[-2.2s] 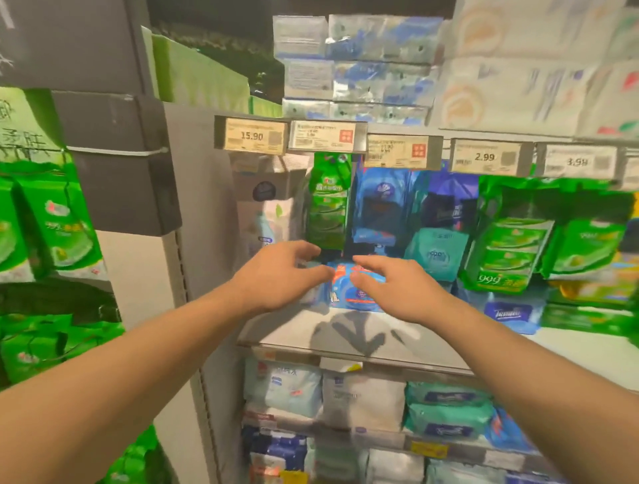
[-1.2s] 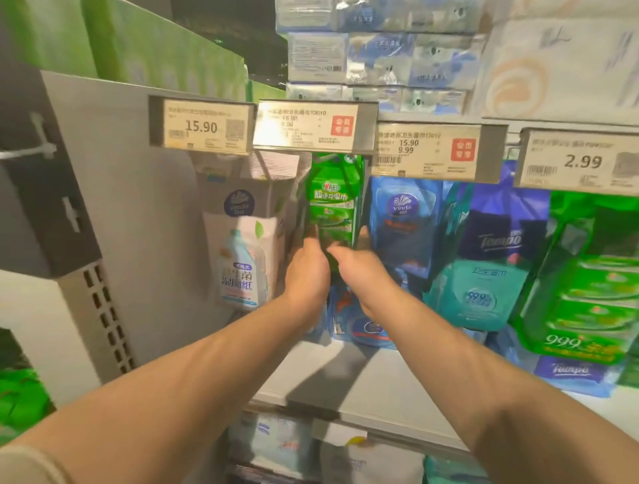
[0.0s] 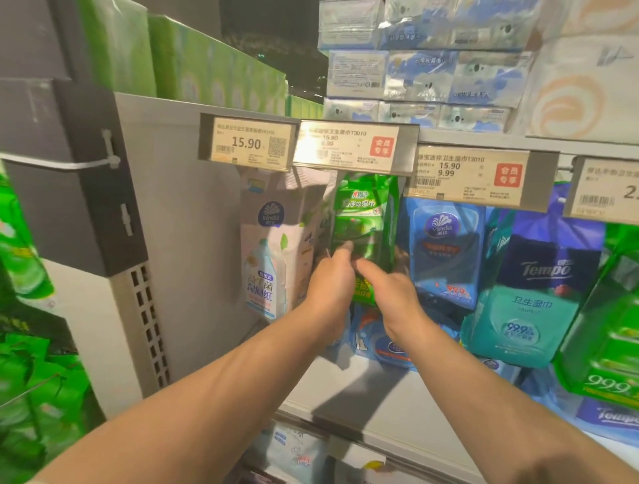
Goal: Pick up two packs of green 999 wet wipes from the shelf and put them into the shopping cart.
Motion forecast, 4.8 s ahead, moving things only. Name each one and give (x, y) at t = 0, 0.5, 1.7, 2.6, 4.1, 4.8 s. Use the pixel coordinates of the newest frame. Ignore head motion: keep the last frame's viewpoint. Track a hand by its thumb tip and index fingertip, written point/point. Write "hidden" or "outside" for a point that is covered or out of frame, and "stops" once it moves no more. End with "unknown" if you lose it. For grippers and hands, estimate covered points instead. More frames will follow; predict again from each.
green 999 wet wipes packs: (360, 228) (358, 246) outside hidden outside outside
left hand: (353, 240)/(350, 252) (372, 271)/(347, 252) outside/(252, 434) unknown

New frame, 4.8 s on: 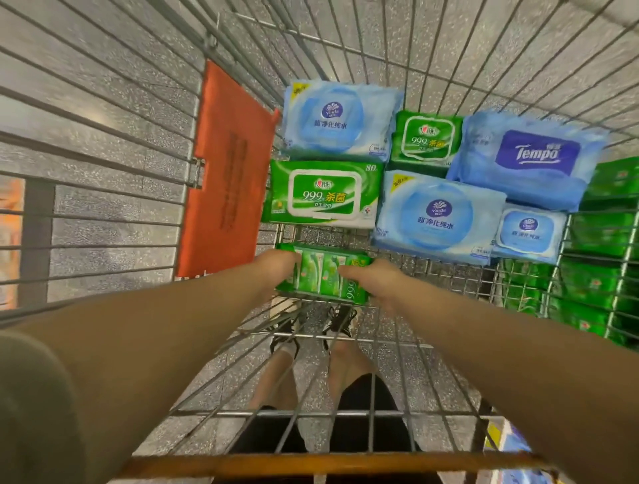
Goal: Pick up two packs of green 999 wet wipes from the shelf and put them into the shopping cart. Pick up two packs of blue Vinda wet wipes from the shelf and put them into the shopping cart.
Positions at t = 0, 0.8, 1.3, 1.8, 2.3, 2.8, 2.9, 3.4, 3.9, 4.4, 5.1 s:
green 999 wet wipes packs: (319, 273) (334, 359) (334, 359) hidden hidden hidden hidden hidden hidden hidden hidden
left hand: (297, 257)/(289, 265) (454, 126)/(334, 82) unknown
right hand: (333, 267)/(360, 268) (586, 169)/(567, 108) unknown

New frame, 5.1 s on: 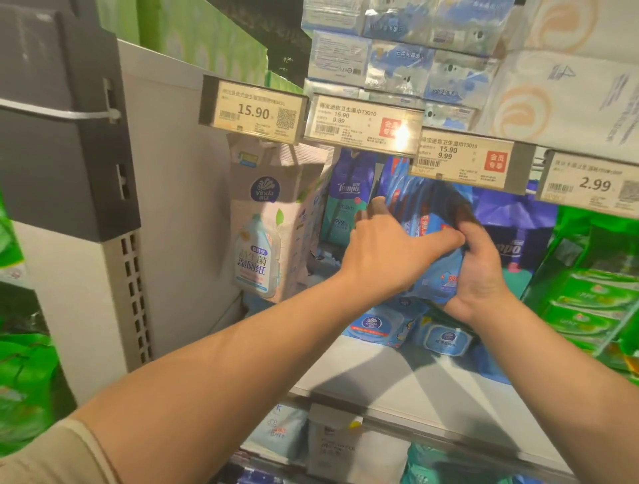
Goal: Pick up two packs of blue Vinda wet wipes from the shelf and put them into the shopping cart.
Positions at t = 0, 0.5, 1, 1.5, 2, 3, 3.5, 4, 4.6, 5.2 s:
blue Vinda wet wipes packs: (427, 234) (462, 253) (379, 310) (352, 310) (354, 308) (338, 350) (304, 451) outside hidden hidden
blue Vinda wet wipes packs: hidden hidden (421, 204) (421, 204) (422, 213) (432, 319) outside outside hidden hidden
left hand: (459, 233)/(392, 207) (511, 275)/(434, 221) (415, 344)/(396, 277) (358, 318)/(372, 290) (361, 316)/(374, 295) (349, 356)/(360, 330) (338, 419)/(361, 395) outside unknown
right hand: (449, 207)/(401, 209) (486, 227)/(415, 216) (429, 285)/(396, 268) (383, 249)/(407, 238) (387, 220)/(396, 225) (421, 312)/(411, 281) (350, 432)/(345, 395) outside unknown

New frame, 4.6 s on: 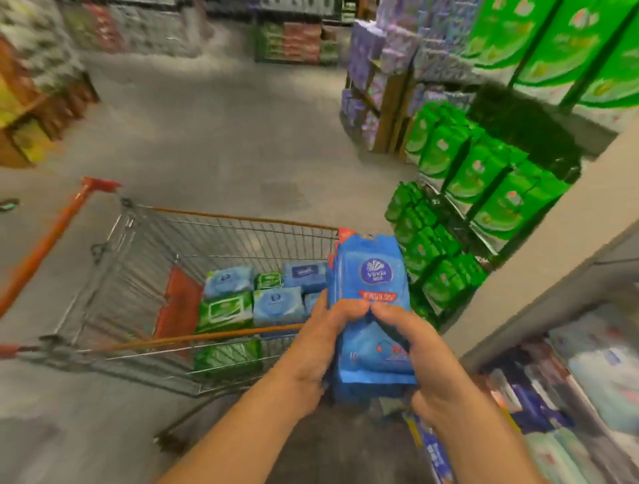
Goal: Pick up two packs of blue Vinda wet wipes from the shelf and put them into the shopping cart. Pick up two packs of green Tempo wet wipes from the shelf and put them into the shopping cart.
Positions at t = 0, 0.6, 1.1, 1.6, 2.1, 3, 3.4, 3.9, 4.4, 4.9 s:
blue Vinda wet wipes packs: (335, 304) (210, 266) (222, 277) (208, 289) (220, 270) (209, 264) (204, 251) hidden hidden hidden
blue Vinda wet wipes packs: (374, 307) (226, 251) (219, 254) (209, 270) (206, 280) (196, 278) (193, 263) (195, 287) (195, 287) hidden
left hand: (378, 315)/(379, 296) (223, 247)/(239, 251) (217, 236)/(227, 245) (208, 255)/(216, 258) (205, 263)/(209, 271) (190, 255)/(188, 253) (196, 241)/(196, 249) (218, 201)/(207, 195) (271, 177)/(274, 152) (445, 281)/(465, 210)
right hand: (375, 315)/(357, 294) (222, 252)/(227, 255) (215, 256)/(219, 247) (200, 266)/(213, 265) (196, 271)/(220, 280) (196, 276)/(205, 278) (220, 249)/(227, 251) (249, 202)/(255, 197) (302, 183)/(322, 175) (539, 325)/(587, 300)

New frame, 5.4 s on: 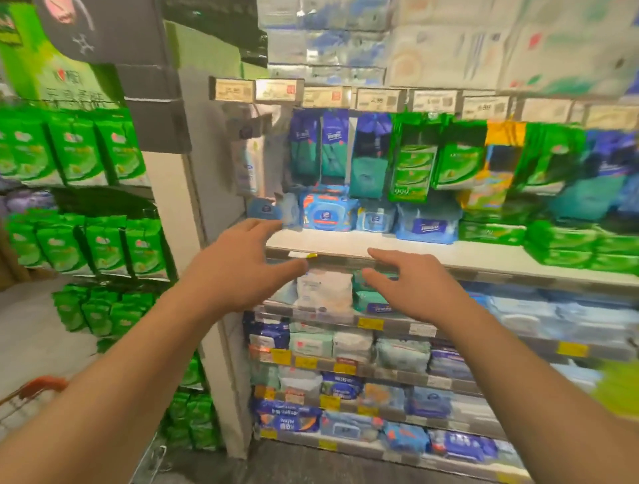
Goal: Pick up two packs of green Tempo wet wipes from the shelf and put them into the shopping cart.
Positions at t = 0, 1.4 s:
left hand: (309, 259)/(285, 216) (356, 164)/(342, 163)
right hand: (363, 270)/(367, 247) (362, 166)/(372, 167)

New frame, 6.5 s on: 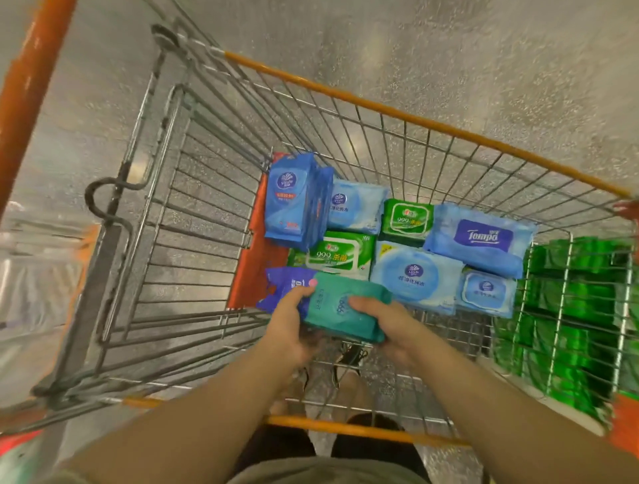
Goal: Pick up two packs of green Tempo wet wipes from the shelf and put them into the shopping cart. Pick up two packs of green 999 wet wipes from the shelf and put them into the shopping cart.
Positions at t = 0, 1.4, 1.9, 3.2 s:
green and purple Tempo wet wipes packs: (327, 300) (321, 331) (321, 331) hidden
left hand: (320, 293)/(326, 302) (372, 291)/(344, 263) (596, 331)/(525, 185) unknown
right hand: (345, 303)/(344, 294) (434, 289)/(443, 276) outside unknown

